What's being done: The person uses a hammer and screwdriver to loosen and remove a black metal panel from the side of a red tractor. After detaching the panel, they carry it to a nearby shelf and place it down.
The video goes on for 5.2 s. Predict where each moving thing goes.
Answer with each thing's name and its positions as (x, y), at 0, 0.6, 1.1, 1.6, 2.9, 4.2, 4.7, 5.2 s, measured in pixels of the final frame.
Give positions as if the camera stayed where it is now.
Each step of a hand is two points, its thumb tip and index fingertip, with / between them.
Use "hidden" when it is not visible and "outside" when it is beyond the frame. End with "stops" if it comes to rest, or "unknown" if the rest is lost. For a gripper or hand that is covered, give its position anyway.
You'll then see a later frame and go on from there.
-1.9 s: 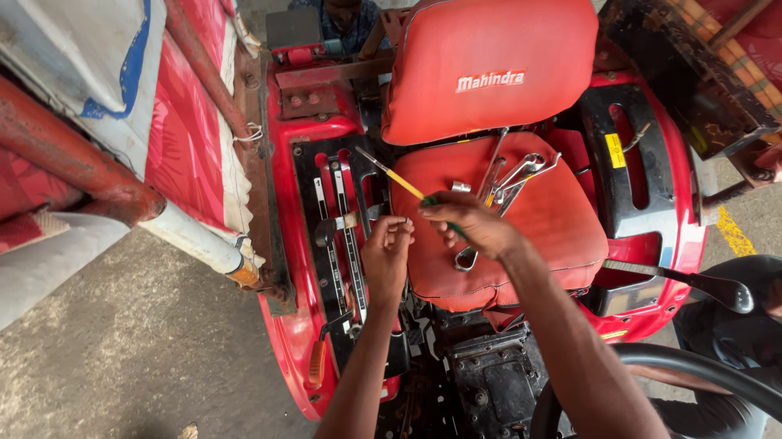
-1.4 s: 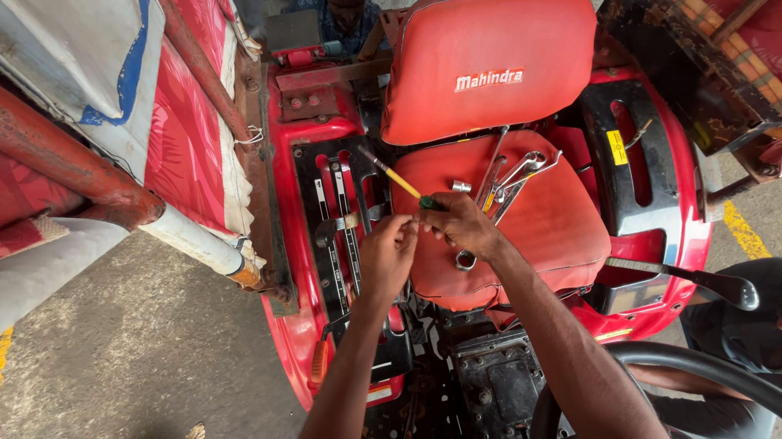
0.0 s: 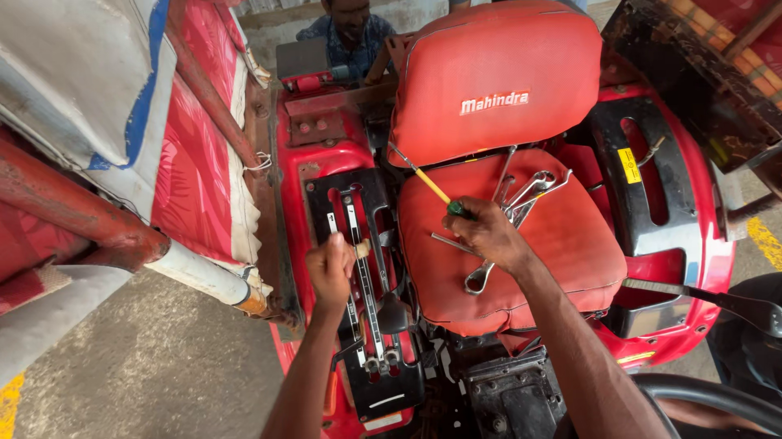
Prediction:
screwdriver with yellow shaft and green handle: (442, 196) (446, 197) (436, 204) (430, 215) (449, 204) (454, 200) (431, 212) (443, 191)
black lever knob: (328, 260) (328, 275) (339, 273) (342, 308) (341, 317) (344, 342) outside (393, 285)
metal control lever with beige tab: (359, 250) (363, 265) (368, 260) (366, 283) (367, 293) (368, 305) (372, 319) (372, 319)
left hand: (333, 237)/(336, 271) (326, 247)/(337, 283) (354, 251)/(368, 257) (358, 284)/(360, 294) (358, 301)/(360, 299) (358, 319)/(362, 317) (328, 404)/(349, 400) (413, 294)/(412, 272)
right hand: (451, 222)/(448, 228) (453, 221)/(457, 226) (442, 229)/(446, 230) (437, 238)/(438, 230) (462, 228)/(465, 228) (469, 225)/(474, 227) (443, 231)/(439, 233) (437, 214)/(439, 219)

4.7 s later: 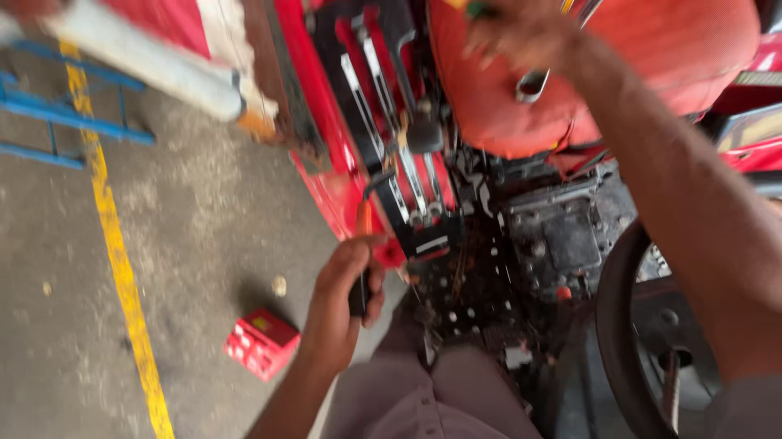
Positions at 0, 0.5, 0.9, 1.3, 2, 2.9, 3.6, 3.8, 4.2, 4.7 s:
screwdriver with yellow shaft and green handle: (467, 6) outside outside outside (371, 93) (429, 116) (428, 102) (422, 96) (363, 81) (361, 80)
black lever knob: (359, 290) (413, 129) (478, 46) (485, 36) (522, 14) stops
metal control lever with beige tab: (395, 146) (395, 146) (395, 146) (395, 146) (395, 146) (384, 153) (367, 97) (370, 93) (361, 94) hidden
left hand: (356, 246)/(379, 242) (445, 124)/(442, 97) (498, 36)/outside (515, 2)/outside (350, 182)/(356, 183) (358, 169)/(369, 170) (374, 126)/(374, 120) (368, 119)/(368, 110) (360, 119)/(366, 109) (359, 125)/(363, 115)
right hand: (483, 35)/(477, 40) (475, 4)/(478, 13) outside outside/(527, 4) (375, 123)/(389, 124) (448, 140)/(452, 127) (431, 136)/(454, 132) (421, 129)/(432, 123) (367, 108)/(377, 98) (364, 111)/(367, 105)

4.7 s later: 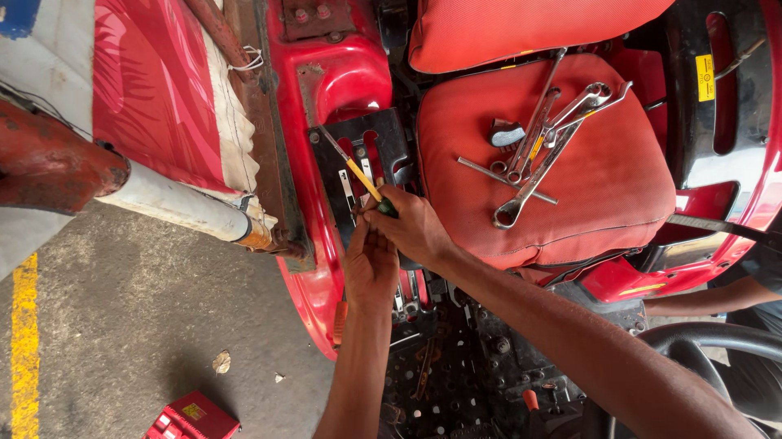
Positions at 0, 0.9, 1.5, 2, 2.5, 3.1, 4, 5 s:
screwdriver with yellow shaft and green handle: (369, 185) (368, 183) (365, 179) (363, 179) (364, 183) (389, 175) (365, 185) (365, 190)
right hand: (370, 214)/(372, 208) (363, 211)/(368, 208) (359, 209)/(363, 204) (358, 208)/(363, 205) (360, 206)/(366, 202) (392, 191)/(400, 194) (364, 210)/(382, 205) (360, 216)/(379, 206)

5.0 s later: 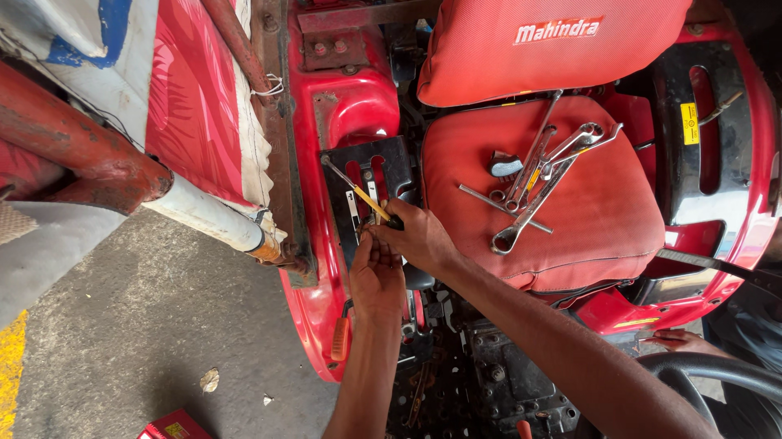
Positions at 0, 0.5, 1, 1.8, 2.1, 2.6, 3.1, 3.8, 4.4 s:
screwdriver with yellow shaft and green handle: (375, 206) (375, 204) (374, 206) (372, 204) (371, 205) (372, 203) (371, 203) (374, 201) (393, 195)
left hand: (363, 236)/(367, 228) (363, 236)/(368, 229) (363, 237)/(367, 229) (360, 235)/(363, 227) (358, 242)/(362, 230) (358, 246)/(351, 238) (363, 237)/(359, 226) stops
right hand: (370, 230)/(387, 222) (372, 227)/(386, 221) (372, 226)/(381, 217) (370, 225)/(385, 219) (368, 227)/(384, 224) (369, 227)/(383, 226) (370, 228)/(381, 228) (370, 225)/(377, 229) (386, 214)/(380, 214)

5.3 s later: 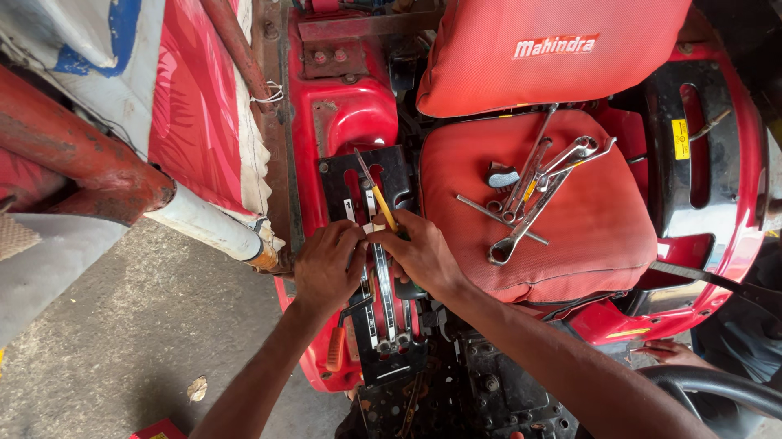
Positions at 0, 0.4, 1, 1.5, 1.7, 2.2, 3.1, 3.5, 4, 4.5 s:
right hand: (378, 235)/(374, 231) (379, 233)/(372, 228) (383, 233)/(378, 226) (381, 235)/(376, 227) (383, 232)/(377, 227) (390, 227)/(379, 218) (389, 222)/(381, 222) (391, 223)/(381, 224) (394, 230)/(386, 226) (382, 232)/(380, 230)

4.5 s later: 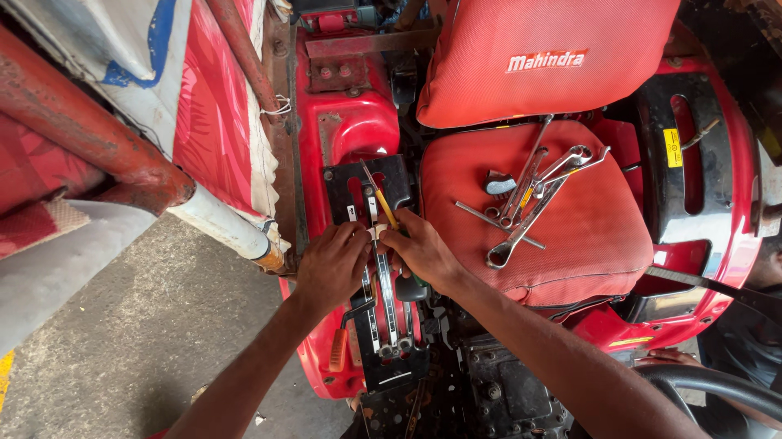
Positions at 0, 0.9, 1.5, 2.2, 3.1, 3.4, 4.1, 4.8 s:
screwdriver with yellow shaft and green handle: (389, 215) (340, 241) (346, 249) (348, 252) stops
left hand: (367, 246)/(365, 239) (335, 210)/(345, 209) (347, 229)/(353, 224) (351, 229)/(354, 228) stops
right hand: (383, 233)/(381, 232) (365, 241)/(367, 253) (369, 233)/(373, 252) (373, 247)/(378, 251) (366, 240)/(367, 252) (363, 241)/(367, 250) (366, 240)/(369, 251) (368, 235)/(371, 256)

